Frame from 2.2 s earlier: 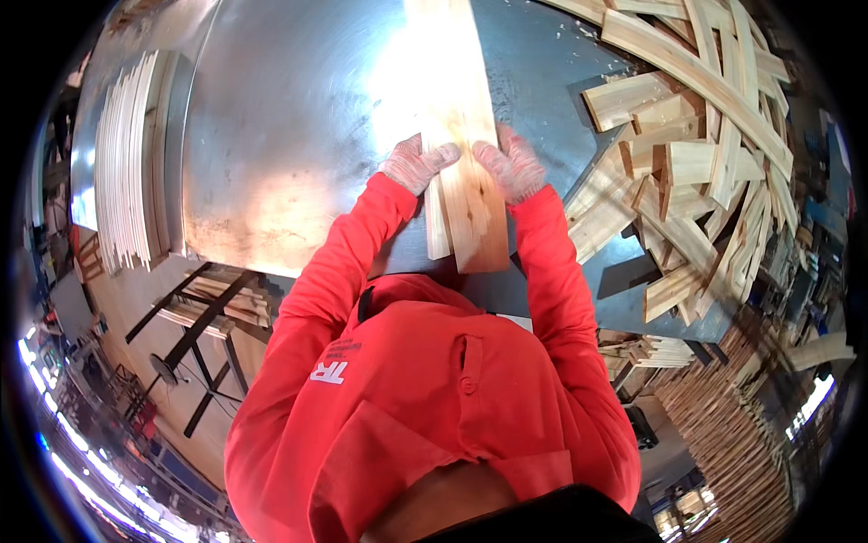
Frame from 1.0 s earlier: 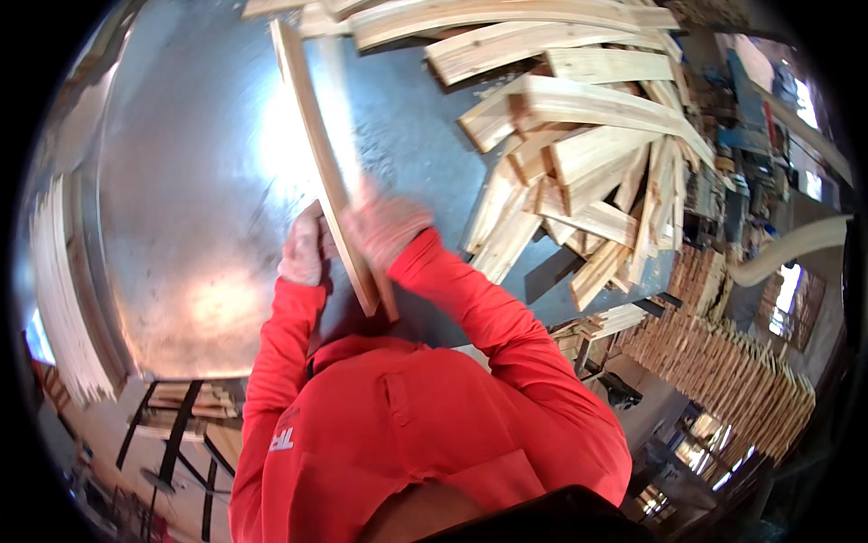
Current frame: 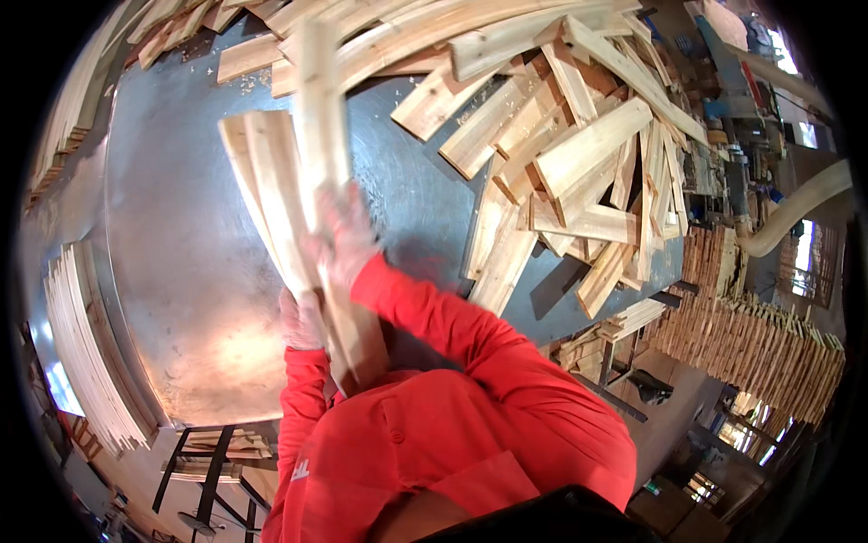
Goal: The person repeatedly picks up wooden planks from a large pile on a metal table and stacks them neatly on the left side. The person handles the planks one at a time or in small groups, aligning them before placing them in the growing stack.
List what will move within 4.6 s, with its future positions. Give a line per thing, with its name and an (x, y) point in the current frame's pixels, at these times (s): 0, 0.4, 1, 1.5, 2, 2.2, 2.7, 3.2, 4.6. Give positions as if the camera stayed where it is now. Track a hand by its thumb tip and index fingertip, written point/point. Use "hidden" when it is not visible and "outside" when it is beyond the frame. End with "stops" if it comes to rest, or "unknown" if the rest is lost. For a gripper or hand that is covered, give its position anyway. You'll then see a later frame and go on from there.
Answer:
bundle of pale wooden planks: (282, 231) (228, 199) (377, 90) (330, 193) (249, 342) (246, 353) (250, 357) (252, 343) (280, 387)
long pale plank: (328, 204) (215, 210) (389, 77) (319, 169) hidden hidden hidden hidden hidden
pale plank with small knots: (637, 75) (587, 64) (544, 173) (570, 195) (281, 351) hidden hidden hidden hidden
pale wooden plank: hidden hidden (409, 158) (409, 158) (409, 158) (409, 158) (323, 247) hidden hidden
pale wooden plank: hidden hidden hidden hidden (417, 289) (417, 289) (417, 289) (363, 271) hidden
left hand: (310, 290)/(299, 277) (295, 303)/(277, 283) (350, 125)/(343, 76) (292, 287)/(272, 256) (286, 330)/(237, 323) (301, 333)/(236, 324) (303, 337)/(241, 330) (305, 339)/(237, 335) (246, 365)/(247, 350)
right hand: (313, 242)/(329, 188) (495, 54)/(503, 70) (462, 182)/(469, 172) (434, 263)/(447, 240) (314, 365)/(311, 318) (350, 317)/(368, 268) (311, 308)/(314, 263) (355, 272)/(380, 226) (332, 354)/(319, 323)

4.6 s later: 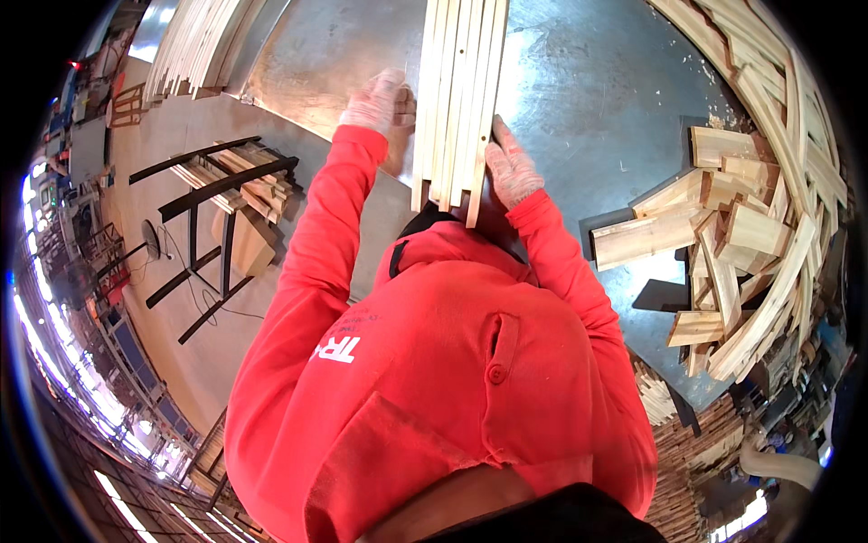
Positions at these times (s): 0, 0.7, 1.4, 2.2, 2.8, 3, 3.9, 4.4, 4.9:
bundle of pale wooden planks: (461, 88) outside outside outside stops
second bundle of pale wooden planks: hidden hidden hidden (626, 42) (616, 82) (617, 95) (645, 132) (611, 83) (617, 87)
pale wooden plank: hidden hidden (767, 284) (767, 284) (767, 284) (761, 289) (743, 160) hidden hidden
long streaked plank: hidden hidden hidden hidden hidden hidden (781, 141) (781, 141) (642, 97)
left hand: (403, 77)/(405, 77) (289, 46)/(253, 21) (256, 25)/(231, 18) (582, 93)/(578, 71) (603, 120)/(593, 111) (595, 129)/(588, 116) (610, 181)/(600, 140) (579, 142)/(557, 68) (580, 144)/(560, 69)
right hand: (483, 148)/(493, 120) (481, 149)/(484, 133) (671, 188)/(692, 173) (722, 74)/(738, 88) (719, 209)/(734, 203) (743, 259)/(759, 252) (692, 197)/(711, 197) (695, 91)/(730, 78) (604, 136)/(614, 127)

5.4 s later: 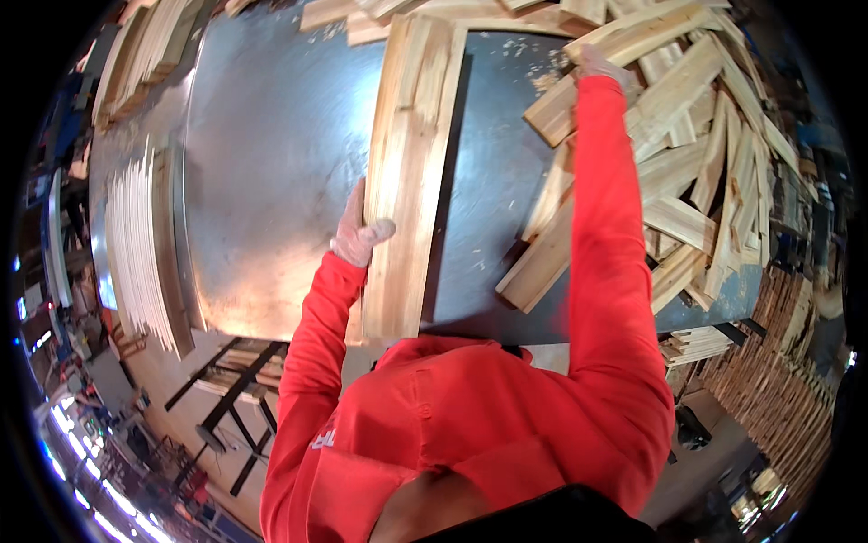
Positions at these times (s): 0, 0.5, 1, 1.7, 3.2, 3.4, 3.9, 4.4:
second bundle of pale wooden planks: (407, 170) (374, 176) (381, 180) (388, 184) (345, 186) (313, 185) (196, 248) (194, 246)
yellowish knotty planks: (637, 34) (424, 164) (433, 170) (451, 184) hidden hidden hidden hidden
left hand: (389, 224)/(367, 178) (385, 234)/(327, 193) (381, 232)/(334, 192) (384, 230)/(334, 191) (369, 252)/(308, 237) (324, 262)/(271, 247) (200, 304)/(170, 294) (197, 296)/(167, 294)
right hand: (578, 47)/(609, 64) (436, 274)/(447, 247) (408, 219)/(456, 181) (462, 229)/(468, 196) (419, 268)/(406, 250) (399, 184)/(390, 155) (265, 149)/(255, 130) (169, 141)/(174, 116)

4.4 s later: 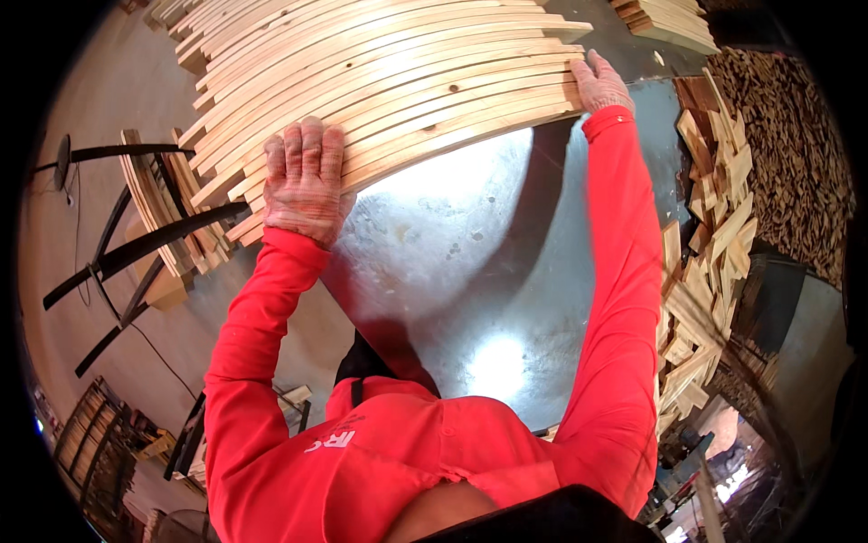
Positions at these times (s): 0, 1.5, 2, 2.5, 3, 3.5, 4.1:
second bundle of pale wooden planks: (407, 122) (393, 60) stops
third bundle of pale wooden planks: hidden hidden hidden hidden (638, 343) (587, 370) (574, 381)
pale wooden plank: hidden (125, 341) (161, 204) hidden hidden hidden hidden
left hand: (345, 183)/(337, 128) (140, 342)/(138, 340) (153, 218)/(153, 219) (234, 326)/(234, 315) (564, 384)/(587, 361) (542, 399)/(547, 386) (546, 411)/(538, 395)
right hand: (571, 57)/(591, 52) (453, 104)/(464, 103) (521, 62)/(515, 63) (569, 337)/(605, 325) (607, 394)/(619, 380) (591, 437)/(591, 419) (606, 424)/(608, 435)

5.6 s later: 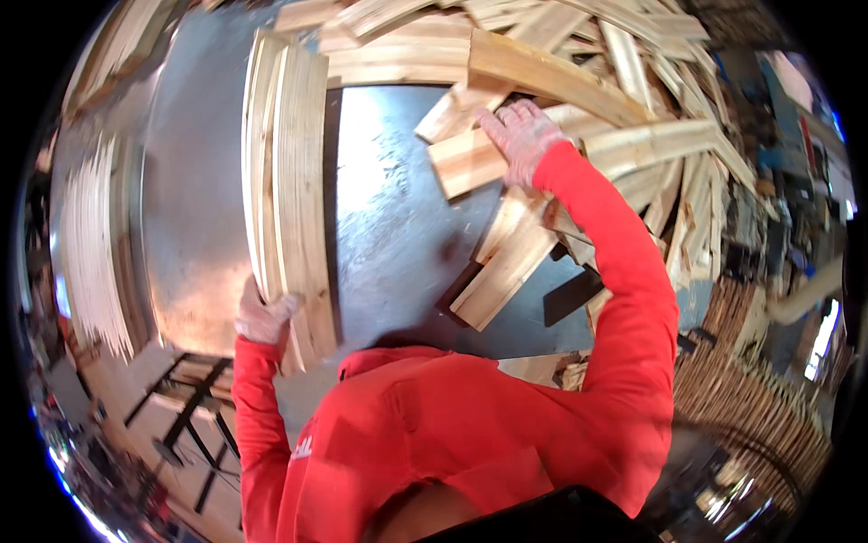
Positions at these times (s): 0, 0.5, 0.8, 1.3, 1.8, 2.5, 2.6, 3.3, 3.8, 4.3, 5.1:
third bundle of pale wooden planks: (287, 197) (259, 245) (259, 250) (263, 257) (267, 263) (265, 265) (262, 265) (262, 259) (224, 244) (128, 246) (131, 259)
pinkish wooden plank: (522, 147) (371, 199) (299, 217) hidden hidden hidden hidden hidden hidden hidden hidden
orange-brown plank: (556, 79) (556, 79) (556, 79) (392, 184) (273, 266) hidden hidden hidden hidden hidden hidden
orange-tinted plank: hidden hidden hidden hidden (585, 224) (365, 217) (348, 225) hidden hidden hidden hidden
left hand: (293, 294)/(274, 270) (299, 292)/(265, 275) (326, 301)/(268, 274) (305, 304)/(248, 276) (303, 306)/(250, 275) (293, 307)/(242, 271) (301, 303)/(245, 273) (266, 300)/(278, 288) (286, 275)/(229, 265) (149, 297)/(120, 286) (290, 212)/(348, 222)
right hand: (503, 175)/(478, 107) (304, 63)/(312, 76) (301, 152)/(321, 127) (369, 122)/(374, 131) (541, 199)/(600, 186) (360, 191)/(347, 181) (331, 217)/(333, 189) (298, 272)/(313, 234) (339, 290)/(327, 270) (355, 284)/(353, 261) (407, 241)/(419, 222)

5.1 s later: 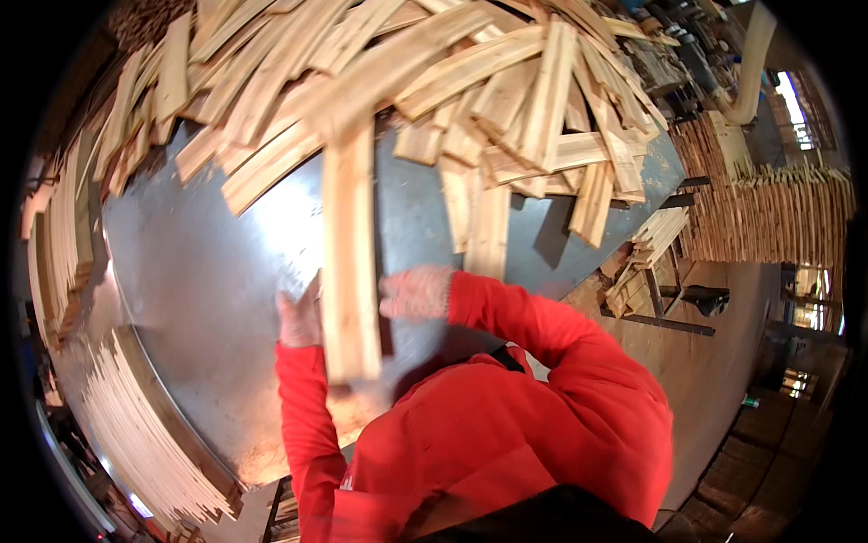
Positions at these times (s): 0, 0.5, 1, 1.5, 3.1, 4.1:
fourth bundle of pale wooden planks: (350, 251) (351, 271) (372, 254) (345, 259) (350, 253) (353, 236)
pale wooden plank: (549, 92) (483, 115) (395, 237) hidden hidden hidden
streaked wooden plank: hidden hidden (413, 90) (378, 229) hidden hidden
yellowish wooden plank: hidden (645, 36) (645, 36) (645, 36) (536, 51) hidden
left hand: (284, 301)/(336, 285) (375, 286)/(368, 283) (394, 278)/(384, 273) (367, 293)/(340, 297) (405, 307)/(342, 316) (427, 301)/(359, 307)
right hand: (394, 272)/(395, 252) (491, 219)/(505, 166) (402, 135)/(366, 116) (409, 273)/(407, 270) (505, 98)/(532, 80) (474, 49)/(467, 2)

